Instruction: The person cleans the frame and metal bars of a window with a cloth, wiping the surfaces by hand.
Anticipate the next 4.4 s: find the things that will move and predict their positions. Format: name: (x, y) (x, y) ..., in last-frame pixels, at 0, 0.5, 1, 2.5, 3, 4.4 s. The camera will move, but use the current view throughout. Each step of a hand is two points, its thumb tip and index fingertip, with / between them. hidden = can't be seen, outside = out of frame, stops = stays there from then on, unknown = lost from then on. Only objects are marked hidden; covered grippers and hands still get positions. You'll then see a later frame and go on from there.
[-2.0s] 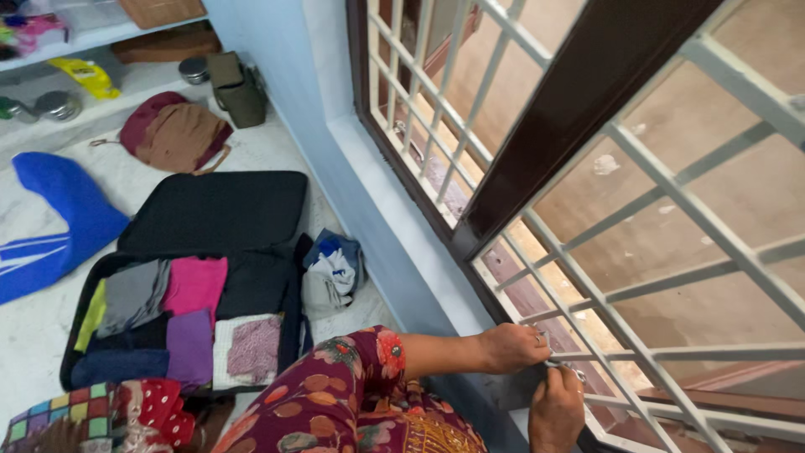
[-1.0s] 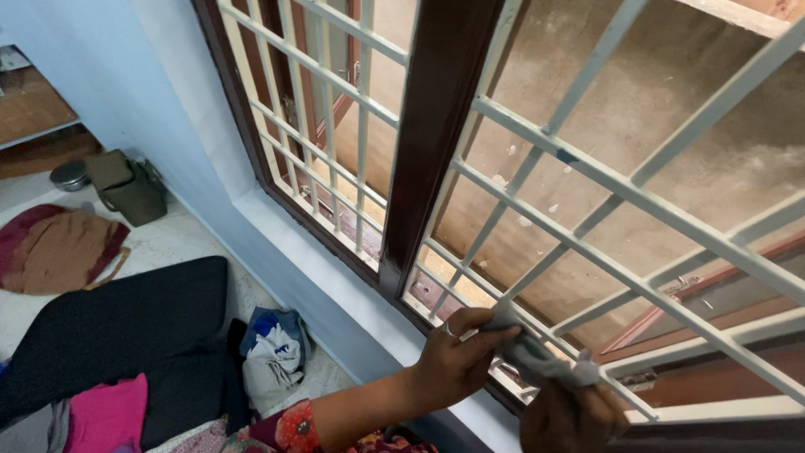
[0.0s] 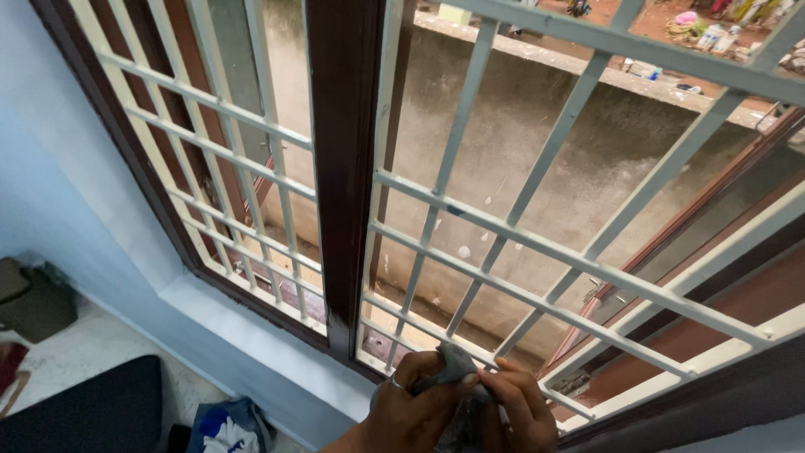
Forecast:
grey cleaning cloth: (460, 393) (465, 368) (455, 334) (429, 332) (415, 333) (351, 367)
left hand: (462, 400)/(476, 374) (429, 329)/(439, 315) (416, 329)/(419, 305) (387, 422)/(392, 393) (367, 396)/(359, 369) (324, 327)/(331, 317)
right hand: (481, 386)/(488, 369) (522, 378)/(528, 356) (436, 348)/(439, 334) (425, 336)/(423, 321) (415, 339)/(411, 331) (407, 385)/(405, 368)

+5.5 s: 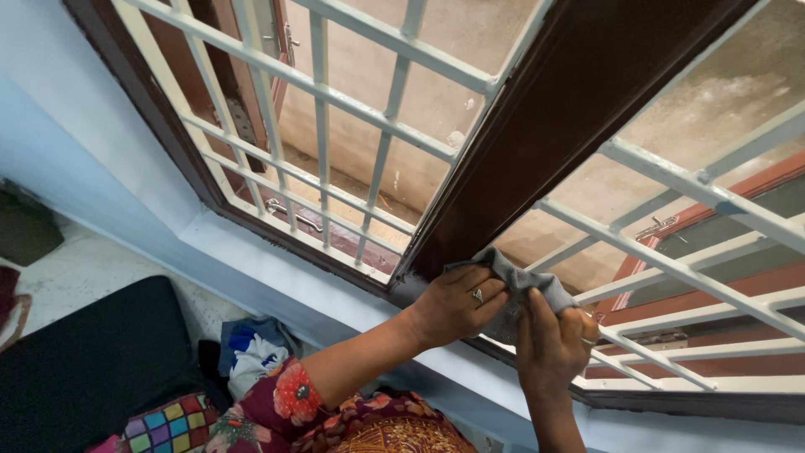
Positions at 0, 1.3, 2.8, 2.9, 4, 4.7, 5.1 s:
grey cleaning cloth: (516, 289) (477, 305) (472, 307) (473, 307) (417, 246) (572, 33) (756, 263)
left hand: (495, 302)/(503, 293) (462, 316)/(467, 311) unknown
right hand: (527, 308)/(536, 296) (489, 318)/(487, 309) (493, 317)/(495, 307) (487, 318)/(492, 308) (416, 291)/(431, 255) (545, 155)/(603, 86) (674, 282)/(748, 249)

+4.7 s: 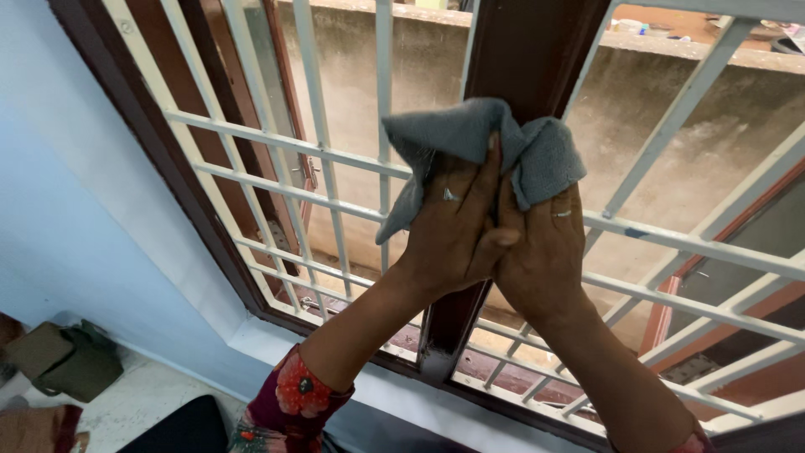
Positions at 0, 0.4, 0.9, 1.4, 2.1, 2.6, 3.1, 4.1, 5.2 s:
grey cleaning cloth: (484, 148) (670, 273) (754, 292) outside (611, 313) (726, 323) (734, 362) (671, 330) (589, 302)
left hand: (519, 239)/(497, 150) (629, 294)/(644, 262) (748, 309)/(760, 296) outside (578, 324)/(595, 293) (701, 351)/(714, 334) (715, 390)/(725, 365) (638, 332)/(636, 318) (563, 338)/(565, 289)
right hand: (495, 221)/(520, 172) (629, 302)/(668, 265) (745, 301)/(766, 298) outside (619, 326)/(635, 297) (722, 367)/(715, 343) (715, 390)/(716, 377) (662, 343)/(675, 326) (565, 338)/(576, 295)

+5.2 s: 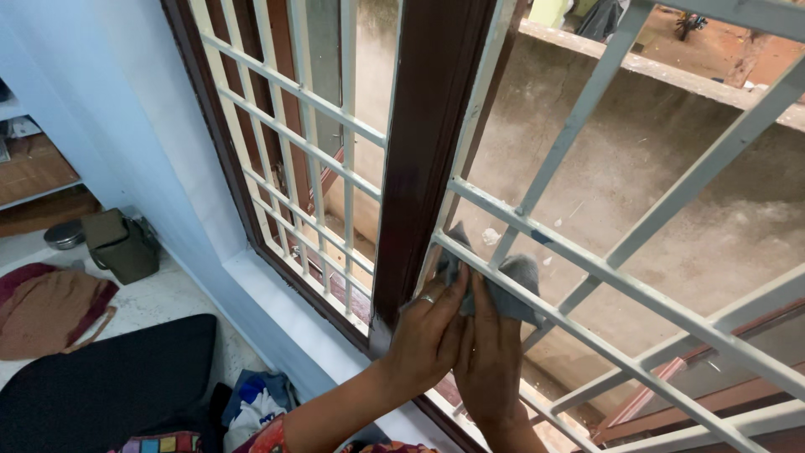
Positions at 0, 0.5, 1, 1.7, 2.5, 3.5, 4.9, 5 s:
grey cleaning cloth: (491, 284) (452, 341) (444, 329) (452, 366) (524, 380) (458, 347) (441, 364) (438, 364)
left hand: (456, 311)/(465, 262) (428, 376)/(436, 357) (427, 353)/(439, 326) (444, 364)/(455, 357) (506, 391)/(511, 379) (438, 349)/(438, 347) (422, 376)/(437, 352) (425, 373)/(437, 352)
right hand: (463, 315)/(479, 274) (451, 371)/(453, 353) (438, 365)/(441, 344) (456, 406)/(459, 401) (512, 406)/(509, 384) (450, 365)/(448, 352) (446, 393)/(436, 367) (446, 395)/(437, 369)

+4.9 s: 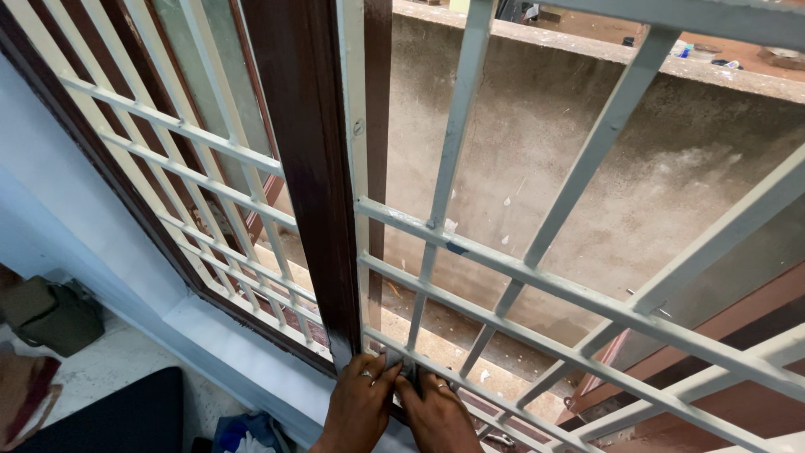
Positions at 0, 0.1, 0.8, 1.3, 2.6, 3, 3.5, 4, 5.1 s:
grey cleaning cloth: (405, 375) (402, 376) (401, 365) (406, 366) (395, 386) (301, 322) (326, 273) (315, 85) (231, 172)
left hand: (386, 393)/(397, 364) (389, 388)/(397, 364) (381, 377)/(394, 350) (379, 379)/(392, 353) (356, 398)/(369, 378) (303, 339)/(286, 307) (359, 298)/(363, 278) (359, 126)/(357, 67) (251, 165)/(251, 147)
right hand: (415, 404)/(403, 379) (417, 406)/(404, 381) (406, 407)/(400, 367) (401, 406)/(398, 369) (417, 399)/(414, 387) (344, 337)/(343, 313) (342, 321)/(358, 293) (358, 330)/(361, 323) (315, 220)/(302, 213)

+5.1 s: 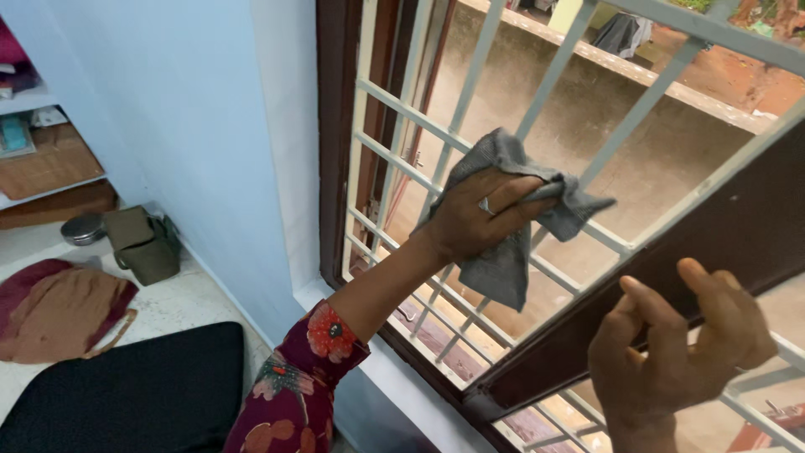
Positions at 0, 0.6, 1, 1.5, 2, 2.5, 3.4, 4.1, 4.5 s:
grey cleaning cloth: (509, 214) (397, 138) (391, 142) (416, 201) (546, 326) (465, 364) (464, 324) (386, 263) (356, 221)
left hand: (535, 213)/(556, 200) (409, 129)/(410, 109) (397, 112)/(405, 88) (447, 234)/(456, 217) (561, 357)/(573, 348) (462, 399)/(476, 383) (453, 325)/(469, 306) (377, 287)/(396, 265) (358, 242)/(363, 218)
right hand: (646, 309)/(629, 296) (684, 305)/(661, 292) (667, 332)/(660, 319) (689, 337)/(664, 323) (668, 331)/(644, 320) (520, 414)/(527, 391) (481, 347)/(485, 341) (414, 289)/(411, 274) (376, 260)/(373, 239)

